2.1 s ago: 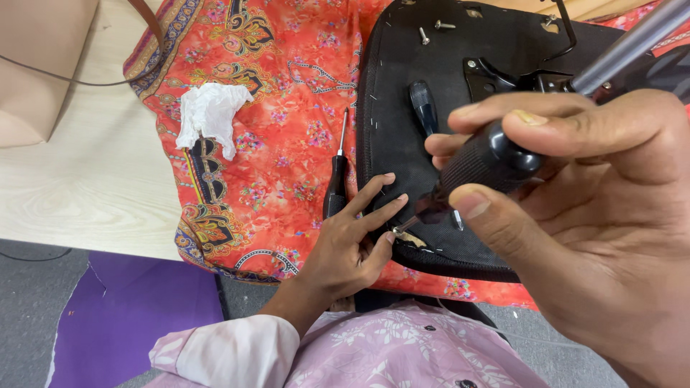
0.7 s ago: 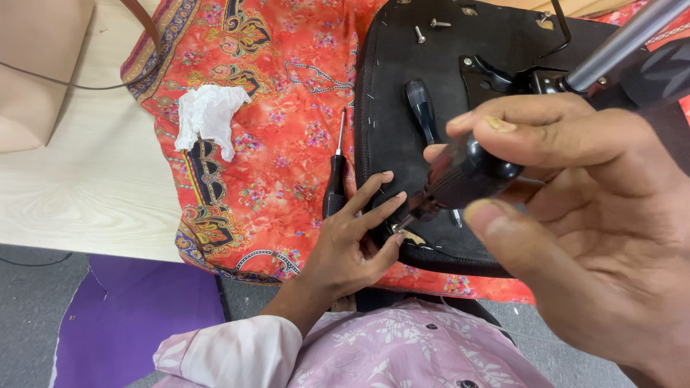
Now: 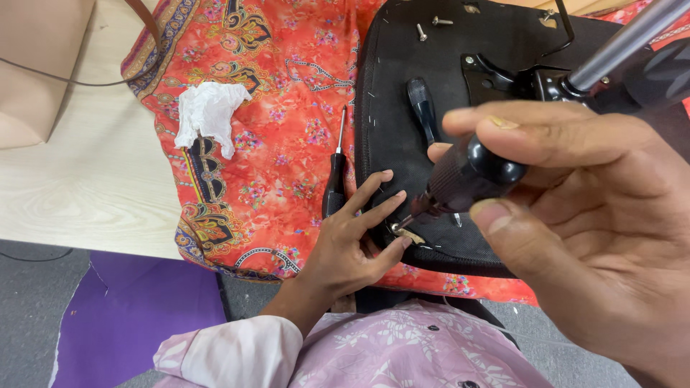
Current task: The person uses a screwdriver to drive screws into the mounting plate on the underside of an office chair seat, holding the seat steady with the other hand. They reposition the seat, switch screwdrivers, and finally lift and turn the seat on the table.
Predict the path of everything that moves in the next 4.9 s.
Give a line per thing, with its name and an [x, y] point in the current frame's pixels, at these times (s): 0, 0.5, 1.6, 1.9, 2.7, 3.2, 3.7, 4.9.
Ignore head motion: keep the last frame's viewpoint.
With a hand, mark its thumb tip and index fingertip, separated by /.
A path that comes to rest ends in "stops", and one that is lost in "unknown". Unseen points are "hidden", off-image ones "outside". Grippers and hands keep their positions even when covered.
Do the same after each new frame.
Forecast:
right hand: [490, 213]/[504, 143] [480, 204]/[499, 129] [457, 201]/[505, 107] [448, 205]/[507, 117] [475, 200]/[516, 126] [467, 201]/[511, 122] [474, 209]/[503, 129] [483, 201]/[526, 129]

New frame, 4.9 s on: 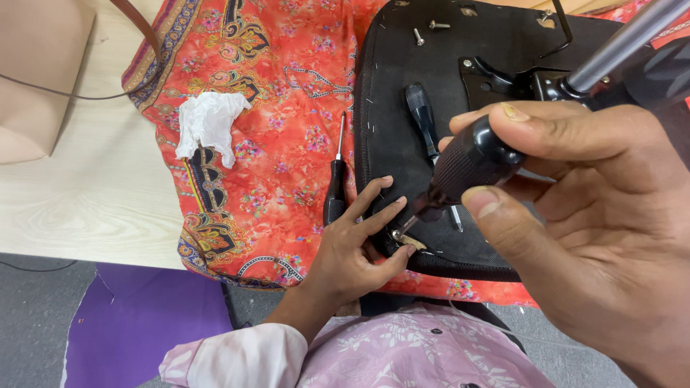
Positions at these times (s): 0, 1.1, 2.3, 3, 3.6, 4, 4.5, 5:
large black-handled screwdriver: [461, 174] [462, 185] [458, 188] [459, 186] [458, 181] stops
left hand: [408, 256]/[404, 201] [404, 254]/[404, 207] [389, 250]/[402, 207] stops
right hand: [479, 202]/[517, 130] [477, 216]/[502, 146] [466, 219]/[489, 151] [465, 222]/[488, 153] [488, 204]/[506, 134] [465, 205]/[502, 135] [484, 201]/[506, 134] [474, 203]/[507, 127]

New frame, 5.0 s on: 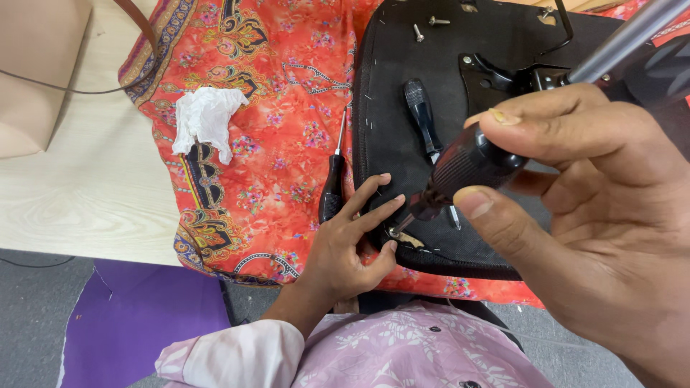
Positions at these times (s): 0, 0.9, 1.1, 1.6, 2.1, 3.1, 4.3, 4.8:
large black-handled screwdriver: [461, 175] [464, 175] [470, 171] [458, 169] [462, 167] [457, 168] [462, 176] [477, 181]
right hand: [472, 199]/[506, 121] [503, 184]/[518, 115] [496, 184]/[542, 115] [475, 197]/[517, 124] [484, 190]/[518, 119] [486, 187]/[520, 127] [469, 199]/[513, 129] [486, 205]/[536, 140]

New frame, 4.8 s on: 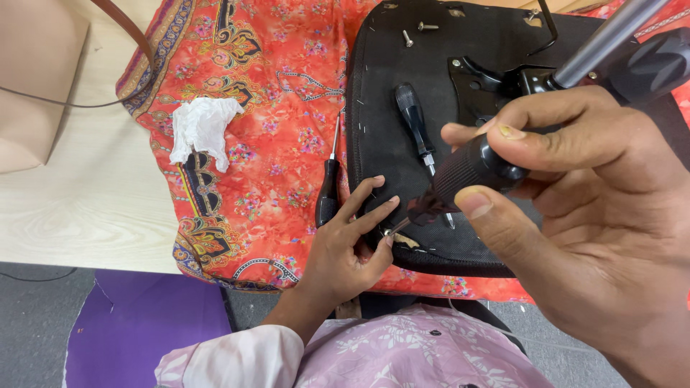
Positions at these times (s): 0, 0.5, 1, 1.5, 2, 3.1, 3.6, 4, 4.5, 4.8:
large black-handled screwdriver: [458, 181] [449, 183] [451, 179] [448, 176] [439, 184] [440, 178] [438, 178] [437, 176] [421, 187] [428, 185]
right hand: [469, 204]/[510, 140] [465, 208]/[495, 152] [471, 201]/[490, 138] [470, 186]/[479, 125] [456, 206]/[463, 139] [466, 200]/[491, 135] [466, 196]/[504, 133] [437, 199]/[496, 119] [450, 210]/[442, 145] [431, 207]/[460, 140]

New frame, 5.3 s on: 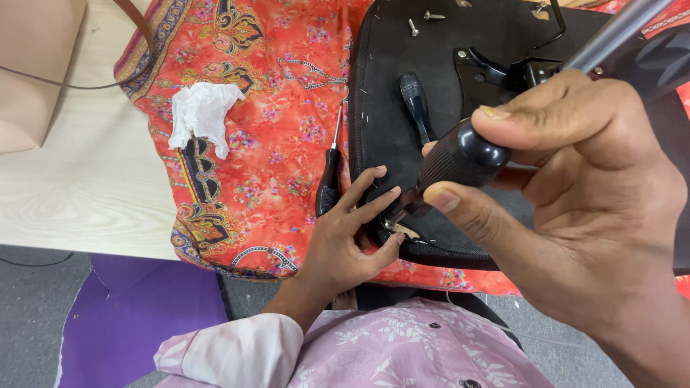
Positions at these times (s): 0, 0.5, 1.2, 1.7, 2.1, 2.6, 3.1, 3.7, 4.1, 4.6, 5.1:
right hand: [447, 195]/[494, 126] [446, 212]/[487, 143] [444, 206]/[497, 127] [437, 203]/[469, 122] [465, 186]/[466, 114] [475, 193]/[478, 114] [462, 199]/[490, 124] [431, 204]/[442, 119] [445, 191]/[439, 112] [445, 176]/[462, 107] [450, 201]/[456, 127]

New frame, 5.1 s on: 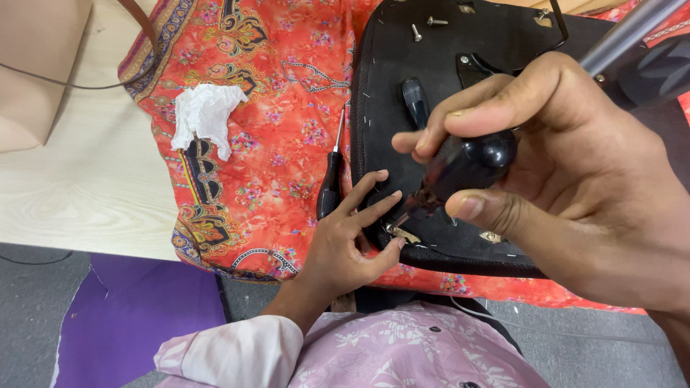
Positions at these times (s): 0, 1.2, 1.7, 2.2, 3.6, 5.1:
large black-handled screwdriver: [453, 172] [451, 151] [440, 188] [448, 182] [522, 139] [578, 168]
small silver screw: [389, 228] [388, 229] [390, 228] [390, 231] [392, 221] [466, 197]
left hand: [400, 248]/[397, 196] [398, 248]/[395, 198] [401, 248]/[400, 195] [402, 249]/[400, 196] [408, 237]/[404, 202] [434, 147]/[399, 147]
right hand: [453, 202]/[461, 130] [476, 154]/[468, 50] [449, 208]/[438, 144] [442, 207]/[445, 142] [599, 76]/[632, 41] [626, 129]/[645, 126]

